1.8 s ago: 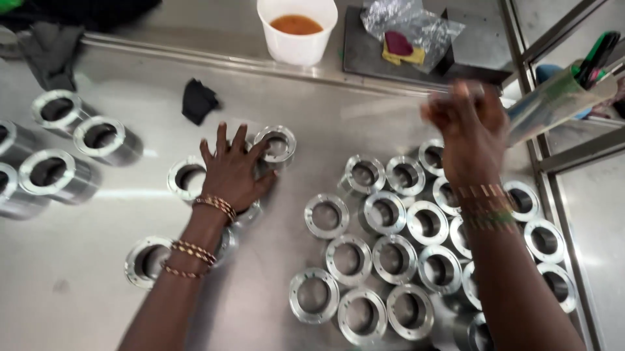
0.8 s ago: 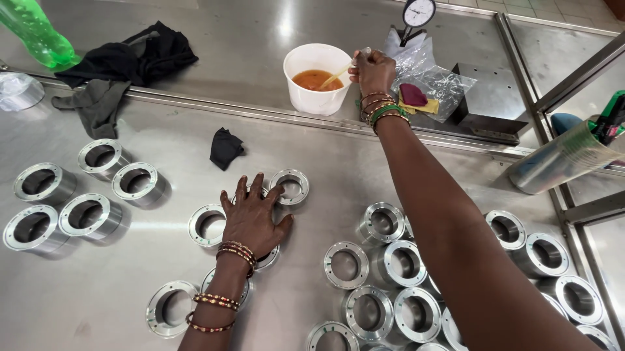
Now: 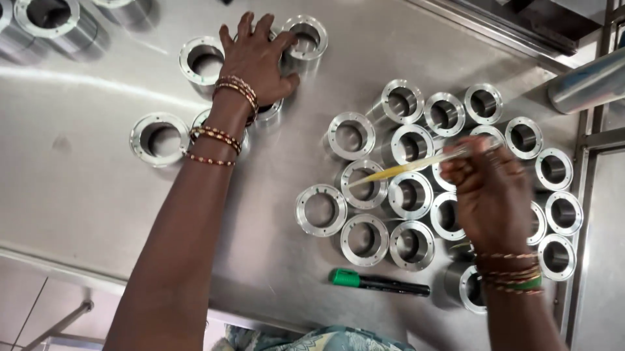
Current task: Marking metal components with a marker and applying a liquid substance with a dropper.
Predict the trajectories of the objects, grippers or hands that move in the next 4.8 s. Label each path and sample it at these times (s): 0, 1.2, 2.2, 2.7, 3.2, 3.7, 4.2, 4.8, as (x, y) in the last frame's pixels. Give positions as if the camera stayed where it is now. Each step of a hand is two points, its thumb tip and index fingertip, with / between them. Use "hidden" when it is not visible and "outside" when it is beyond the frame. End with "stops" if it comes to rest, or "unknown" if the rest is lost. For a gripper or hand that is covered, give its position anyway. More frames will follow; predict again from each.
clear plastic dropper: (425, 163) (406, 189) (432, 170) (445, 187) (443, 149) (432, 127) (393, 109) (418, 90)
left hand: (292, 81)/(291, 40) (290, 76)/(291, 37) (288, 78)/(289, 37) (290, 76)/(293, 35) (286, 74)/(286, 32) stops
right hand: (490, 142)/(472, 143) (447, 181)/(436, 176) (486, 161)/(475, 163) (502, 179)/(489, 174) (495, 141)/(482, 140) (482, 117)/(471, 116) (438, 97)/(430, 98) (469, 79)/(460, 78)

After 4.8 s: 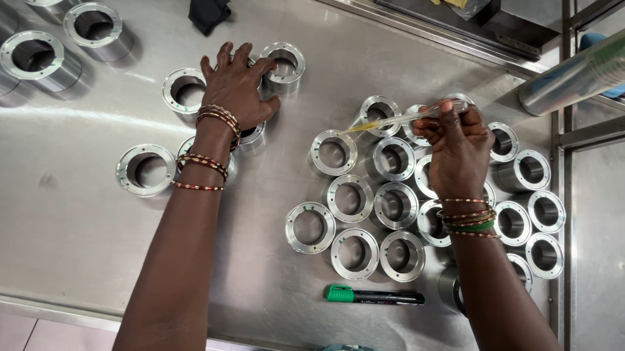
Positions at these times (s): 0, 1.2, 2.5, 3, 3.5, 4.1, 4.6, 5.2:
clear plastic dropper: (402, 118) (450, 123) (512, 151) (476, 193) (422, 215) (415, 216) (392, 230) (424, 244)
steel cylindrical ring: (310, 227) (310, 227) (310, 227) (288, 237) (260, 253) stops
steel cylindrical ring: (350, 198) (350, 198) (358, 205) (316, 195) (282, 203) stops
steel cylindrical ring: (333, 152) (333, 152) (337, 163) (294, 174) (247, 185) stops
steel cylindrical ring: (380, 115) (380, 115) (351, 123) (302, 141) (276, 151) stops
left hand: (274, 106)/(271, 69) (275, 106)/(272, 69) (365, 201)/(352, 127) (305, 196)/(296, 146) (273, 202)/(268, 156) stops
right hand: (448, 107)/(441, 105) (502, 114)/(492, 115) (581, 154)/(565, 155) (544, 191)/(526, 193) (469, 207)/(458, 204) (461, 207)/(453, 205) (438, 221)/(428, 215) (473, 236)/(464, 234)

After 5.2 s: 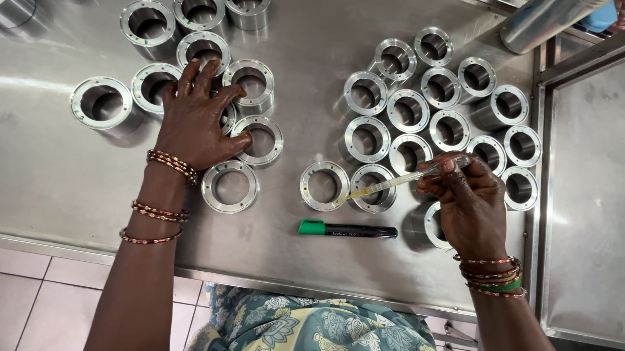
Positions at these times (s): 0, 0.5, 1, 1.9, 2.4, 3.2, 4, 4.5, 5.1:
clear plastic dropper: (405, 178) (437, 161) (441, 183) (467, 158) (458, 139) (452, 115) (460, 94) (428, 77) (458, 61)
steel cylindrical ring: (324, 185) (324, 185) (324, 185) (324, 185) (324, 185) (288, 201) (263, 209) (273, 216) (273, 216)
steel cylindrical ring: (373, 188) (373, 188) (373, 188) (373, 188) (373, 188) (339, 204) (316, 212) (323, 219) (323, 219)
left hand: (247, 142)/(241, 95) (245, 141)/(242, 93) (247, 136)/(241, 91) (243, 139)/(237, 91) (287, 154)/(263, 106) (341, 269)/(347, 226) (325, 274)/(327, 230) (325, 273)/(326, 232) (342, 261)/(340, 218)
right hand: (454, 166)/(446, 164) (487, 153)/(478, 150) (498, 172)/(488, 170) (531, 149)/(514, 152) (515, 130)/(504, 127) (512, 108)/(502, 105) (515, 85)/(505, 82) (484, 61)/(471, 63) (520, 46)/(509, 46)

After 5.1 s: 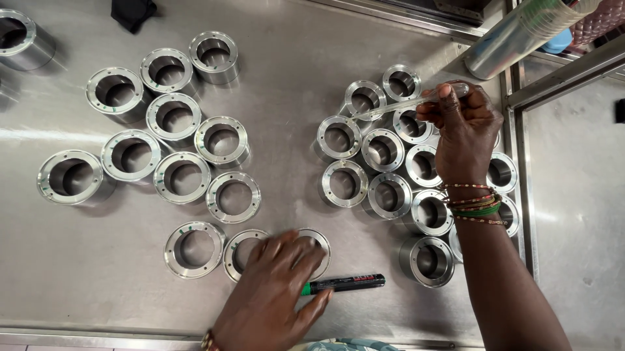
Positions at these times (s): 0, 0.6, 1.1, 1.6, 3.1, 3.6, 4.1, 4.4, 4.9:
clear plastic dropper: (402, 104) (419, 50) outside outside (479, 142) (492, 157) (490, 144) (462, 117) (468, 91)
steel cylindrical ring: (339, 137) (320, 139) (290, 125) (286, 137) stops
steel cylindrical ring: (345, 182) (338, 186) (311, 168) (306, 182) stops
left hand: (326, 298)/(320, 255) (342, 212)/(340, 155) (319, 200)/(310, 141) (321, 198)/(312, 141) (309, 213)/(307, 155) stops
right hand: (448, 89)/(442, 89) (475, 29)/(468, 34) outside outside (535, 134)/(522, 135) (545, 148)/(534, 150) (544, 135)/(531, 136) (513, 105)/(501, 108) (520, 78)/(509, 83)

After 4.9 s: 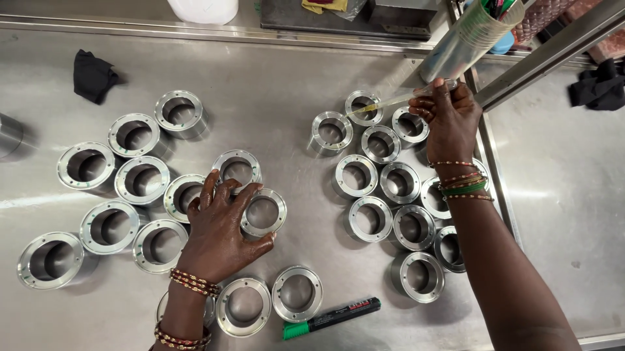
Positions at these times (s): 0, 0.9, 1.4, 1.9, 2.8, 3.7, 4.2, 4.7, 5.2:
clear plastic dropper: (400, 98) (396, 116) (405, 190) (435, 185) (477, 188) (446, 143) (435, 118) (471, 122) (452, 104)
steel cylindrical ring: (332, 131) (332, 131) (332, 131) (332, 131) (332, 131) (288, 164) stops
steel cylindrical ring: (355, 175) (355, 175) (355, 175) (355, 175) (361, 169) (317, 198) stops
steel cylindrical ring: (370, 218) (370, 218) (370, 218) (370, 218) (374, 215) (321, 247) stops
left hand: (271, 241)/(261, 185) (268, 245)/(256, 186) (268, 243)/(255, 190) (265, 244)/(255, 190) (375, 222)/(375, 172) (317, 243)/(310, 212) stops
right hand: (441, 81)/(435, 86) (436, 98)/(426, 100) (447, 171)/(441, 173) (483, 169)/(472, 170) (541, 177)/(524, 176) (494, 127)/(483, 130) (476, 103)/(468, 107) (519, 109)/(509, 111) (492, 88)/(482, 95)

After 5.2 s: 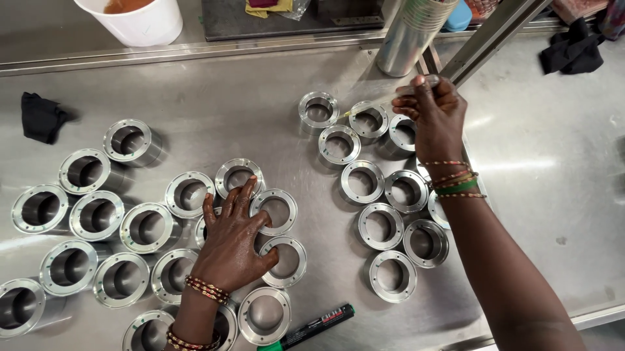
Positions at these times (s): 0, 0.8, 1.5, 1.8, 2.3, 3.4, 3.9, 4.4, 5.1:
clear plastic dropper: (389, 98) (376, 77) (359, 79) (413, 76) (481, 105) outside outside (463, 207) (449, 214)
steel cylindrical ring: (318, 109) (318, 109) (318, 109) (318, 109) (295, 119) (242, 139) stops
steel cylindrical ring: (339, 144) (339, 144) (339, 144) (339, 144) (315, 158) (278, 174) stops
left hand: (273, 255)/(266, 230) (272, 259)/(267, 231) (273, 260)/(266, 231) (335, 181)/(320, 127) (303, 159)/(312, 131) (277, 172)/(276, 142) (282, 174)/(279, 151) (260, 179)/(261, 154) (261, 181)/(261, 156)
right hand: (421, 78)/(415, 86) (409, 54)/(404, 61) (391, 58)/(386, 62) (464, 59)/(458, 62) (533, 93)/(519, 98) outside outside (516, 192)/(500, 192) (493, 201)/(483, 200)

